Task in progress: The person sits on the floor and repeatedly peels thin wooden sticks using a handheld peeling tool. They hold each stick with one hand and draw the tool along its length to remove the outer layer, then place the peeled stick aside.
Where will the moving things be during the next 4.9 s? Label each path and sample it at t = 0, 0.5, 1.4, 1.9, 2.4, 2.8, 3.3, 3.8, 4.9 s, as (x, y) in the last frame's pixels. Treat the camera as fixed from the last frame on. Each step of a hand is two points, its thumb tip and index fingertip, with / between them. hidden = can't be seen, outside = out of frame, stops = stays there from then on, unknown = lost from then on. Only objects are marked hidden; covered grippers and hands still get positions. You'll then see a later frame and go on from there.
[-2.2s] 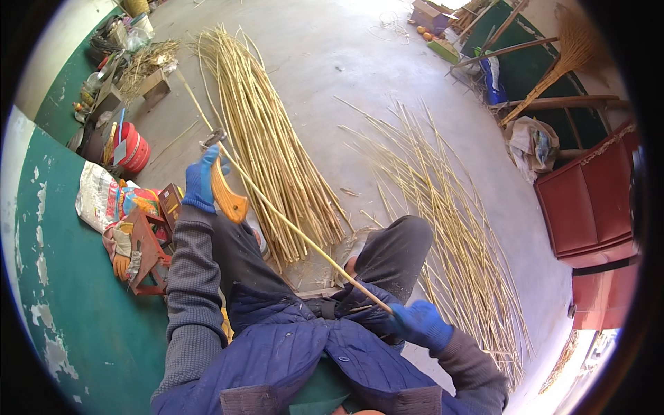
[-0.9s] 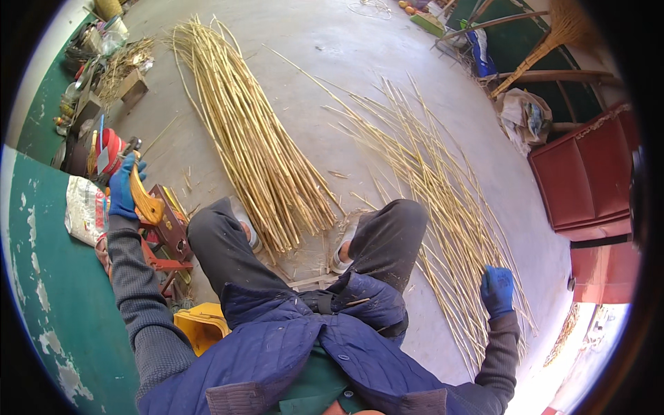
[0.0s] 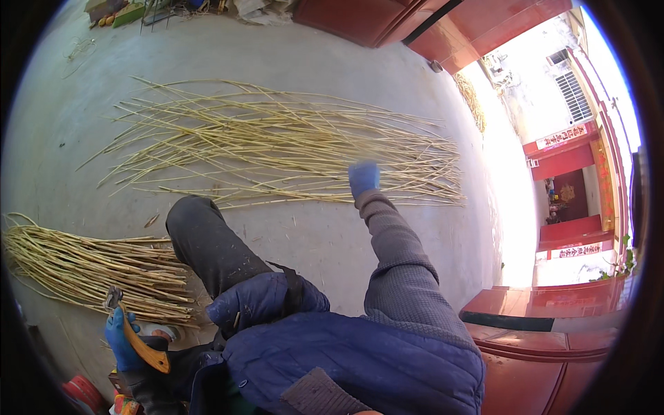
peeling tool with curved wooden handle: (131, 334) (154, 335) (106, 344) (91, 363) (96, 356) (99, 345) (101, 331) (110, 331) (194, 373)
thin wooden stick: hidden hidden hidden (113, 257) (94, 261) (98, 184) (237, 70) outside (60, 240)
left hand: (114, 309)/(120, 308) (147, 313)/(143, 298) (82, 327)/(85, 314) (73, 354)/(82, 338) (73, 339)/(85, 331) (69, 329)/(80, 319) (72, 316)/(81, 306) (82, 314)/(89, 307) (196, 355)/(183, 349)
right hand: (352, 173)/(353, 171) (170, 233)/(159, 209) (113, 264)/(115, 266) (158, 279)/(160, 268) (139, 273)/(146, 268) (200, 122)/(205, 120) (459, 97)/(461, 100) (418, 129)/(420, 130) (90, 279)/(97, 278)

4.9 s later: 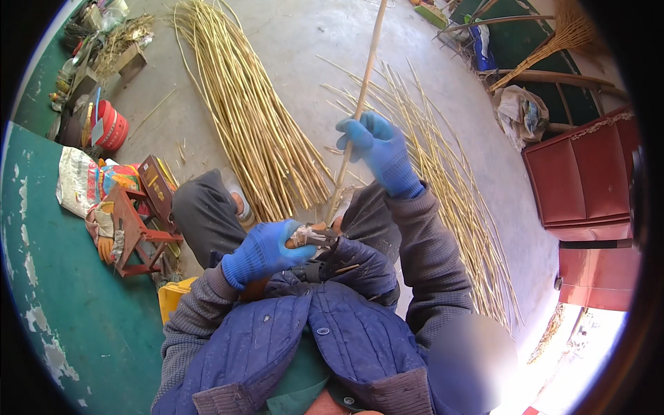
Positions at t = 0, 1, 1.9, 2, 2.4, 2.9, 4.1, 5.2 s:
peeling tool with curved wooden handle: (282, 257) (286, 203) (288, 157) (284, 155) (317, 169) (178, 123) (84, 161) (249, 168)
thin wooden stick: (366, 83) (328, 70) (293, 107) (291, 107) (327, 105) (260, 149) (395, 152) hidden
left hand: (312, 253)/(302, 238) (313, 178)/(307, 168) (288, 111)/(288, 109) (291, 113)/(291, 112) (337, 128)/(333, 125) (176, 87)/(180, 88) (76, 141)/(82, 139) (268, 144)/(270, 147)
right hand: (348, 125)/(343, 130) (322, 187)/(324, 177) (336, 186)/(336, 161) (328, 178)/(329, 154) (362, 188)/(353, 180) (407, 293)/(399, 281) (489, 268)/(489, 267) (470, 278)/(475, 276)

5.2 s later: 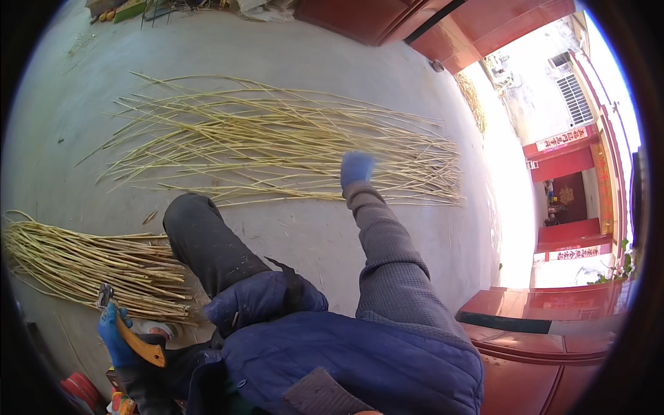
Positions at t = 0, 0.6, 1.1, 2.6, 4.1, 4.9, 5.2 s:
peeling tool with curved wooden handle: (123, 330) (144, 327) (133, 335) (97, 351) (159, 362) (186, 369) (196, 361)
thin wooden stick: hidden hidden hidden (83, 238) (77, 130) (47, 212) (63, 221)
left hand: (108, 304)/(112, 299) (144, 307)/(139, 295) (124, 311)/(117, 298) (75, 331)/(82, 318) (145, 339)/(141, 322) (186, 352)/(174, 340) (209, 353)/(193, 343)
right hand: (347, 165)/(350, 157) (136, 270)/(125, 259) (117, 283)/(121, 286) (114, 241)/(122, 240) (108, 179)/(114, 187) (77, 257)/(80, 261) (117, 295)/(115, 296)

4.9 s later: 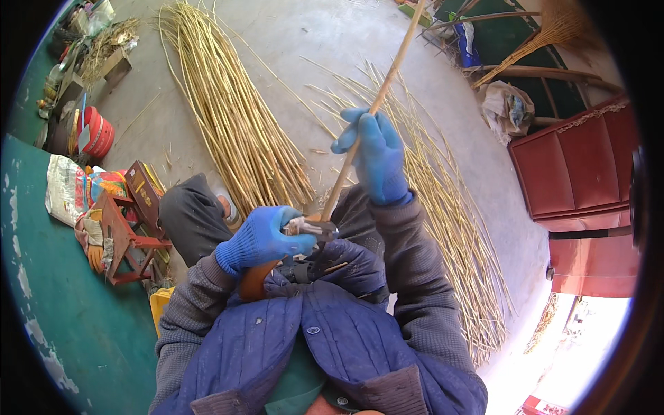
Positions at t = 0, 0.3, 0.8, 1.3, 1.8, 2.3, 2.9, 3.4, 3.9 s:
peeling tool with curved wooden handle: (280, 252) (288, 257) (289, 259) (310, 232) (295, 229) (306, 242) (307, 167) (290, 157) (269, 139)
thin wooden stick: (392, 73) (401, 95) (451, 94) (455, 72) (365, 69) (400, 73) (370, 59) (288, 69) (269, 71)
left hand: (311, 245)/(302, 229) (312, 266)/(307, 247) (311, 265)/(306, 249) (331, 243)/(328, 218) (310, 237)/(303, 216) (323, 253)/(318, 233) (338, 152)/(332, 133) (295, 109)/(296, 104) (279, 88)/(277, 94)
right hand: (372, 114)/(350, 114) (360, 163)/(341, 158) (462, 94)/(433, 94) (493, 48)/(456, 43) (376, 88)/(345, 99) (421, 55)/(381, 58) (394, 98)/(375, 81) (338, 195)/(341, 188) (380, 232)/(376, 215)

